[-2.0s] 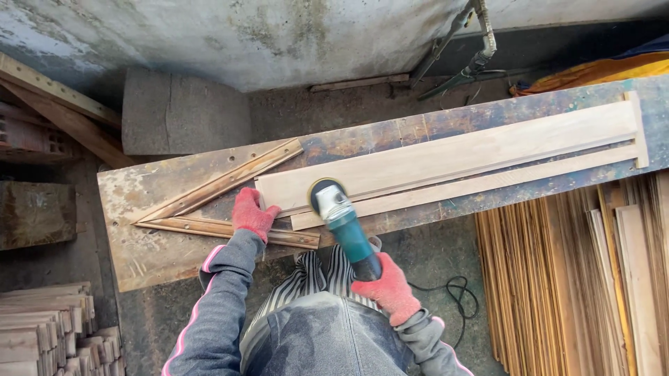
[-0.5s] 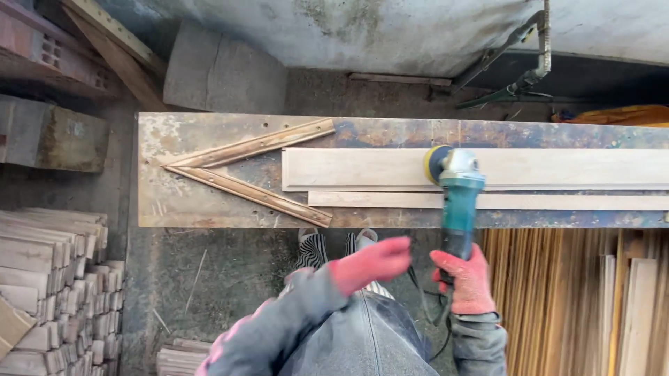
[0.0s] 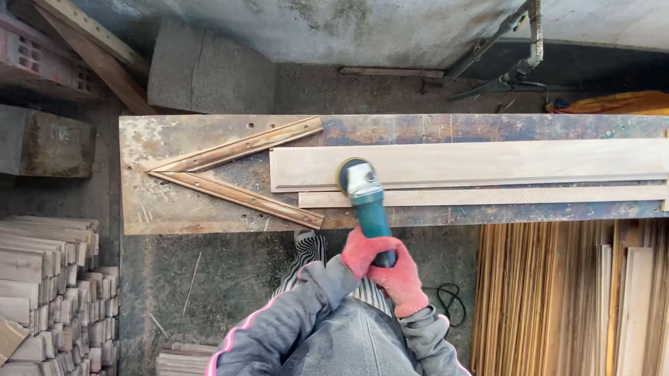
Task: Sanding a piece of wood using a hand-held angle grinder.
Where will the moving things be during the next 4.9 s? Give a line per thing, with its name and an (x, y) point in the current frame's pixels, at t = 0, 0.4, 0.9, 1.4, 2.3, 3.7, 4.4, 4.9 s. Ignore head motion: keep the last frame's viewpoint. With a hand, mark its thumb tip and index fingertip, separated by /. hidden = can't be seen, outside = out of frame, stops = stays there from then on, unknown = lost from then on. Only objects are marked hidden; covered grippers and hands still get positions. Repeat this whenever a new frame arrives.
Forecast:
teal angle grinder: (368, 207) (381, 204) (377, 202) (400, 199) (420, 199) (321, 176) (368, 180) (384, 172)
left hand: (404, 241)/(382, 228) (407, 242)/(394, 232) (404, 239)/(392, 229) (422, 237)/(411, 232) (442, 237)/(431, 231) (362, 193)/(350, 193) (402, 209)/(390, 205) (421, 197)/(402, 192)
right hand: (365, 265)/(383, 253) (375, 266)/(391, 255) (378, 266)/(393, 242) (391, 260)/(405, 245) (412, 259)/(425, 247) (347, 230)/(355, 206) (371, 235)/(385, 219) (400, 228)/(406, 207)

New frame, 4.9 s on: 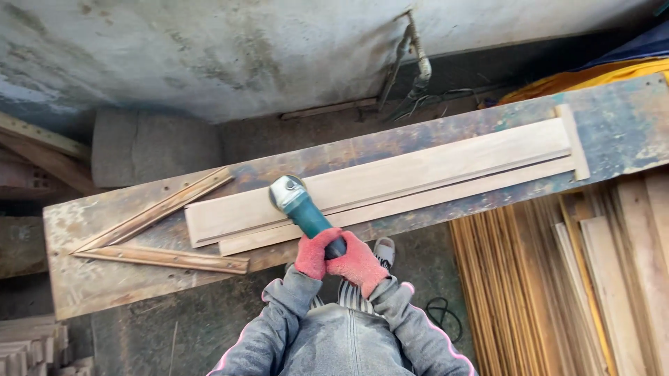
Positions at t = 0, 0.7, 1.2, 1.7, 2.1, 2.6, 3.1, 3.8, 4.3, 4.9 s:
teal angle grinder: (302, 212) (442, 178) (382, 187) (503, 158) (565, 145) (499, 167) (574, 154) (507, 175) (586, 162) (529, 179)
left hand: (341, 228)/(328, 226) (482, 203)/(459, 199) (416, 202)/(399, 202) (538, 184)/(513, 181) (596, 175)/(570, 169) (544, 186)/(516, 186) (611, 184)/(581, 178) (548, 197)/(531, 194) (624, 188)/(599, 181) (577, 203)/(555, 197)
right hand: (325, 264)/(333, 240) (454, 231)/(463, 218) (412, 237)/(414, 214) (519, 207)/(523, 200) (561, 196)/(567, 189) (522, 215)/(524, 204) (569, 205)/(576, 200) (531, 229)/(526, 206) (583, 215)/(585, 206) (549, 235)/(546, 216)

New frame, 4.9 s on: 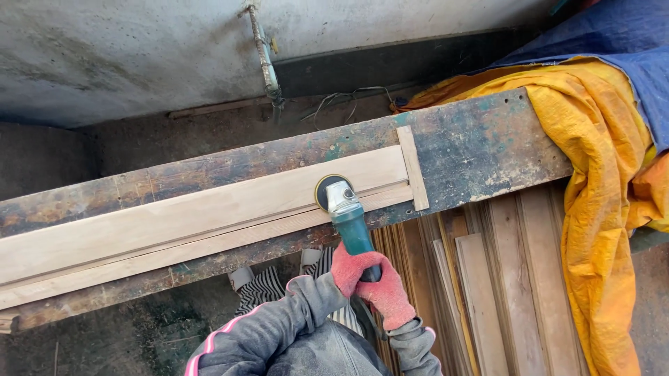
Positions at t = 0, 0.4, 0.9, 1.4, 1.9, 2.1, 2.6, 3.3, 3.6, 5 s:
teal angle grinder: (348, 222) (395, 216) (394, 204) (315, 211) (393, 189) (414, 191) (279, 224) (390, 211) (364, 228) (521, 275)
wide pale wooden plank: (193, 217) (193, 217) (193, 217) (193, 217) (193, 217) (193, 217) (193, 217) (193, 217) (193, 217) (71, 83)
left hand: (378, 259)/(367, 246) (413, 256)/(403, 242) (416, 241)/(403, 230) (359, 240)/(342, 232) (423, 227)/(406, 214) (435, 230)/(421, 215) (324, 247)/(309, 240) (406, 249)/(397, 238) (391, 277)/(378, 254) (228, 42)/(195, 22)
right hand: (357, 287)/(367, 262) (382, 277)/(397, 259) (387, 265)/(399, 254) (326, 268)/(339, 249) (388, 248)/(400, 238) (397, 249)/(410, 242) (295, 282)/(308, 258) (382, 274)/(393, 260) (364, 306)/(379, 274) (472, 316)/(486, 279)

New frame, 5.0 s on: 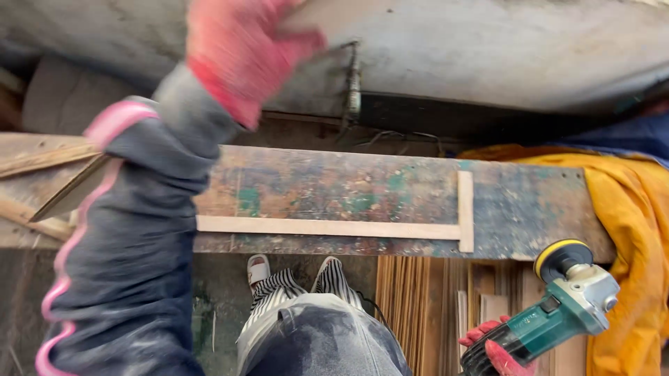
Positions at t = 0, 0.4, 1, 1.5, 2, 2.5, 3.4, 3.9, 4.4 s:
teal angle grinder: (546, 319) (496, 245) (448, 230) (458, 223) (427, 260) (466, 275) (147, 226) (137, 224) (104, 231)
wide pale wooden plank: (214, 78) (121, 148) (51, 200) (227, 202) (210, 216) (193, 220) (188, 226) stops
right hand: (493, 352)/(508, 318) (460, 296)/(466, 257) (422, 285)/(424, 243) (431, 287)/(433, 244) (402, 326)/(407, 278) (431, 332)/(440, 291) (184, 256)/(180, 231) (168, 252)/(164, 230) (137, 259)/(136, 235)

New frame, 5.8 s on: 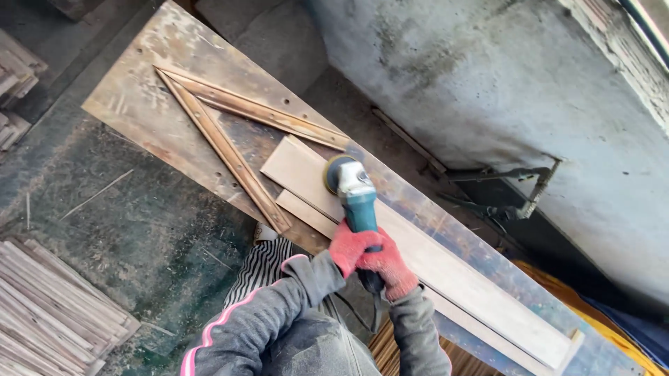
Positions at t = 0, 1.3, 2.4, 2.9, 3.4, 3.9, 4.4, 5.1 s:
teal angle grinder: (359, 211) (308, 191) (390, 265) (294, 192) (315, 217) (361, 249) (436, 315) (327, 216)
left hand: (380, 239)/(368, 225) (330, 220)/(320, 203) (394, 298)/(390, 277) (314, 225)/(306, 209) (330, 252)/(323, 234) (365, 284)/(364, 269) (437, 347)/(432, 329) (344, 250)/(334, 231)
right hand: (348, 264)/(359, 237) (290, 241)/(308, 218) (367, 304)/(373, 289) (266, 238)/(288, 217) (278, 261)/(303, 241) (328, 290)/(349, 272) (402, 345)/(413, 330) (297, 262)/(318, 243)

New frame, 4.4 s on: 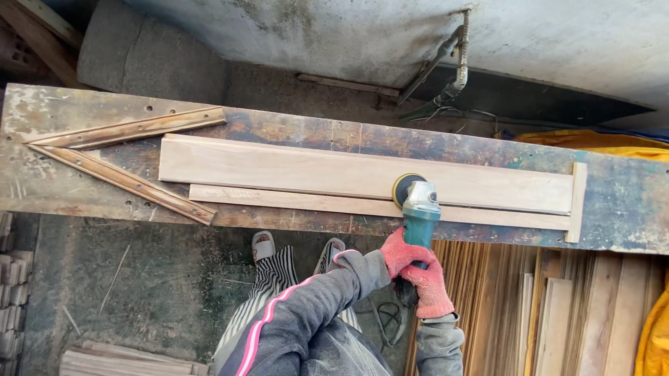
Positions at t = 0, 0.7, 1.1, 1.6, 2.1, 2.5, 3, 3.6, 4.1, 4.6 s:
teal angle grinder: (419, 227) (260, 200) (241, 197) (297, 204) (244, 197) (413, 215) (413, 211) (306, 193) (396, 204) (312, 193)
left hand: (428, 256)/(422, 242) (293, 220)/(282, 208) (277, 216)/(267, 205) (314, 231)/(310, 213) (278, 217)/(269, 208) (431, 245)/(418, 228) (433, 238)/(424, 225) (337, 212)/(326, 203) (411, 232)/(403, 219) (344, 208)/(328, 200)
right hand: (403, 271)/(409, 252) (248, 256)/(262, 228) (229, 251)/(241, 220) (296, 256)/(301, 230) (245, 251)/(254, 216) (396, 262)/(412, 237) (407, 259)/(411, 237) (304, 244)/(311, 214) (389, 252)/(389, 233) (316, 244)/(320, 211)

